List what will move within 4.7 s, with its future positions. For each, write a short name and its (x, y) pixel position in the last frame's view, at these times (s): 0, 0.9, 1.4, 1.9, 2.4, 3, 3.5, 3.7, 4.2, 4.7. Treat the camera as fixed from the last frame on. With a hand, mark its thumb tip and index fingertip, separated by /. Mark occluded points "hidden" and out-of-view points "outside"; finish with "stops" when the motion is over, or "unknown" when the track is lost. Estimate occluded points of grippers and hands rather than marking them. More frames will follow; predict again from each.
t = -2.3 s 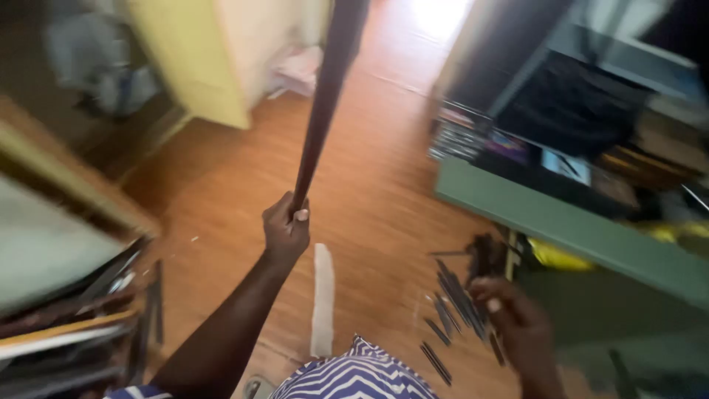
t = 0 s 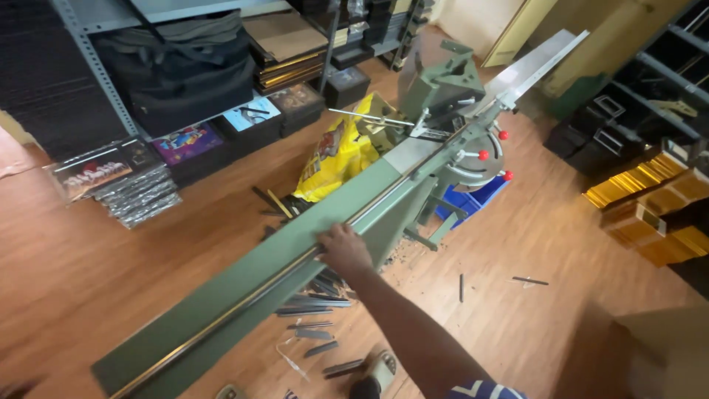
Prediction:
long black and gold moulding strip: (290, 269) (420, 158) (413, 156) (373, 189) (332, 226) (296, 308) (280, 288) (260, 292) (285, 283) (342, 223)
left hand: (144, 326)/(147, 306) (417, 163)/(412, 162) (407, 162)/(410, 158) (382, 176)/(385, 171) (372, 182)/(375, 170) (385, 182)/(385, 174) (274, 286)/(273, 283) (269, 283)/(271, 282) (267, 289)/(269, 290) (386, 162)/(384, 155)
right hand: (318, 260)/(316, 238) (430, 283)/(419, 273) unknown

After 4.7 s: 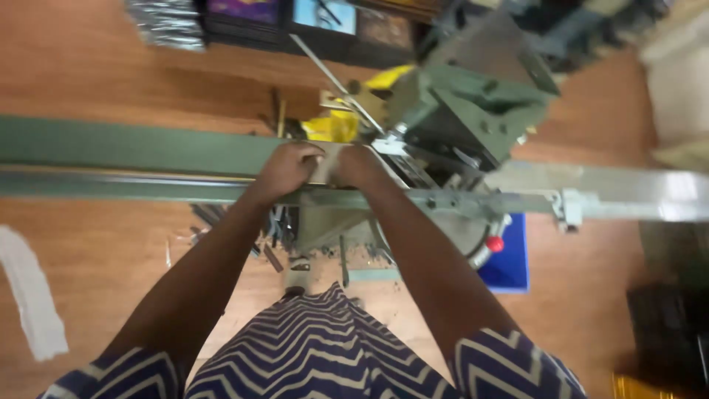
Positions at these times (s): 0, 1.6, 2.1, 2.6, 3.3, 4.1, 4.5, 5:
long black and gold moulding strip: (188, 177) (186, 140) (191, 151) (221, 168) (268, 176) (283, 174) (278, 174) (267, 171)
lever with red knob: (475, 310) (475, 310) (475, 310) (475, 310) (458, 294) (472, 290) (470, 289) (472, 282)
green V-shaped cutter head: (479, 111) (479, 111) (479, 111) (479, 111) (469, 117) (455, 143) (440, 147) (451, 138)
left hand: (310, 159)/(318, 149) (340, 163)/(348, 161) (349, 167)/(357, 165) (339, 180)/(346, 178) (337, 180)/(341, 180) (346, 183)/(349, 184) stops

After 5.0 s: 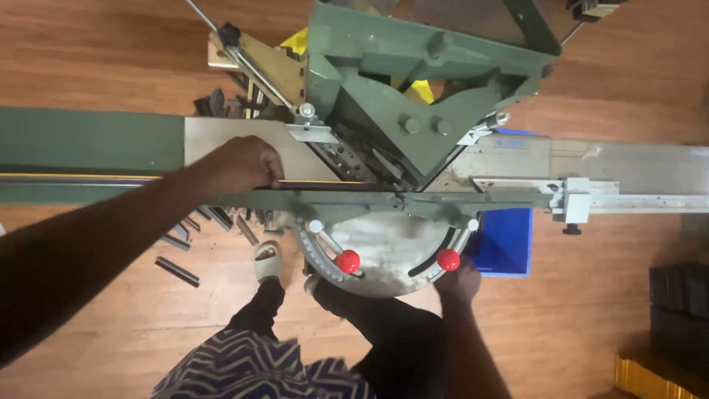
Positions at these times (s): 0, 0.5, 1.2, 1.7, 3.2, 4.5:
lever with red knob: (459, 279) (462, 278) (474, 271) (417, 316) (417, 316) (466, 282)
green V-shaped cutter head: (427, 105) (412, 112) (408, 124) (423, 89) (422, 69) (415, 99)
left hand: (269, 185)/(277, 184) (270, 184)/(279, 183) (265, 191)/(272, 192) (287, 187)/(293, 184) (294, 180)/(309, 178) (296, 185)/(288, 183)
right hand: (436, 262)/(445, 259) (441, 261)/(448, 263) (451, 255)/(458, 250) (411, 282)/(419, 291) (408, 277)/(418, 282) (444, 258)/(453, 261)

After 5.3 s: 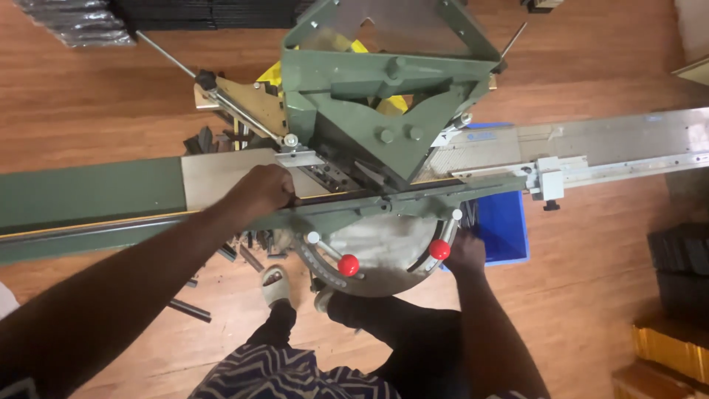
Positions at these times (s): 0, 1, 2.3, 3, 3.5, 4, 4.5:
long black and gold moulding strip: (172, 218) (167, 223) (166, 226) (170, 211) (132, 229) (162, 216) (166, 217)
short black moulding piece: hidden (432, 190) (540, 270) hidden hidden hidden hidden
lever with red knob: (465, 250) (396, 319) (407, 324) (407, 324) (396, 321) (430, 290) (449, 276)
green V-shaped cutter head: (393, 113) (376, 91) (369, 100) (369, 100) (369, 100) (381, 100) (379, 121)
left hand: (292, 198)/(289, 197) (282, 201)/(287, 200) (289, 208)/(292, 202) (311, 192)/(324, 182) (294, 194)/(301, 191) (294, 192)/(304, 190) (292, 190)/(294, 194)
right hand: (440, 239)/(449, 237) (391, 292)/(401, 285) (508, 244)/(496, 254) (457, 275)/(450, 271) (377, 309)/(390, 295) (409, 267)/(421, 271) (426, 255)/(434, 259)

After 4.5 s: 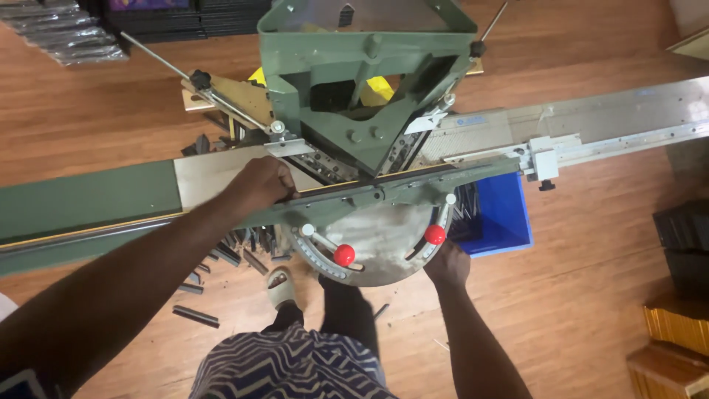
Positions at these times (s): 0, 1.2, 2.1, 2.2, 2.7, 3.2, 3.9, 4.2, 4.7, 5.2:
long black and gold moulding strip: (166, 221) (169, 222) (161, 224) (161, 228) (131, 238) (166, 225) (153, 225) (125, 239) (158, 225) (157, 227)
short black moulding piece: hidden hidden (419, 174) (419, 174) (446, 184) (533, 189) hidden hidden hidden hidden
lever with red knob: (448, 263) (456, 253) (409, 304) (399, 307) (384, 345) (384, 345) (384, 345) (372, 337) (380, 313) (438, 263)
green V-shaped cutter head: (363, 111) (373, 105) (351, 111) (342, 108) (267, 134) (267, 134) (267, 134) (267, 134) (321, 98) (358, 110)
left hand: (288, 188)/(290, 191) (292, 189)/(294, 190) (296, 196)/(293, 193) (294, 197)/(295, 195) (236, 217)/(233, 212) (306, 196)/(302, 189) (271, 201)/(272, 192) (280, 199)/(286, 195) (276, 197)/(285, 193) (273, 197)/(281, 200)
right hand: (426, 245)/(434, 249) (435, 237)/(443, 236) (404, 272)/(414, 275) (392, 281)/(401, 276) (464, 195)/(458, 172) (492, 185)/(497, 182) (449, 254)/(451, 254) (389, 303)/(399, 291) (385, 274)/(394, 279) (424, 245)/(431, 248)

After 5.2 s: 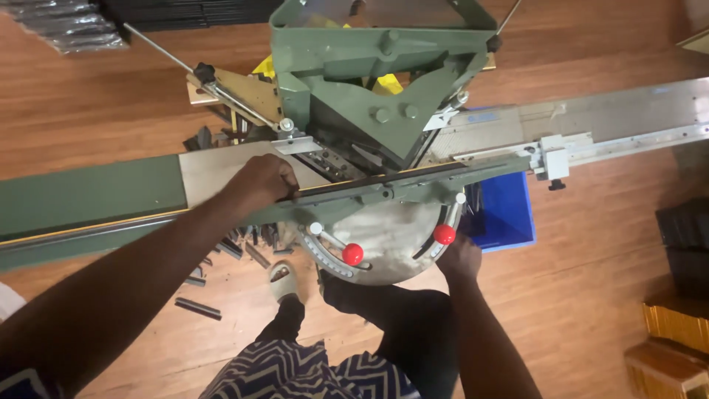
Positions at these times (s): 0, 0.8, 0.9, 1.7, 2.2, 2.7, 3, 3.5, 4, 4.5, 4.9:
long black and gold moulding strip: (166, 218) (168, 217) (172, 217) (171, 222) (157, 220) (117, 232) (110, 234) (131, 225) (140, 220) (147, 218) (147, 229)
short black moulding piece: hidden hidden hidden (436, 177) (436, 177) (475, 184) (465, 178) (457, 153) (495, 145) (506, 253) hidden
lever with red knob: (459, 257) (459, 252) (465, 241) (446, 275) (400, 311) stops
green V-shaped cutter head: (385, 95) (387, 96) (390, 99) (373, 100) (372, 68) stops
left hand: (286, 187)/(294, 191) (290, 189)/(295, 191) (289, 189)/(294, 191) (288, 190)/(294, 187) (281, 191)/(290, 184) (229, 206)/(235, 200) (233, 205)/(248, 193) (243, 200)/(257, 189) (245, 199)/(252, 188) (294, 187)/(298, 183) (265, 202)/(277, 193)
right hand: (437, 238)/(444, 242) (437, 235)/(447, 239) (441, 228)/(451, 228) (428, 247)/(438, 243) (453, 253)/(456, 247) (482, 187)/(474, 158) (477, 179)/(467, 158) (449, 152)/(442, 143) (525, 156)/(526, 149) (492, 266)/(505, 265) (414, 290)/(430, 278)

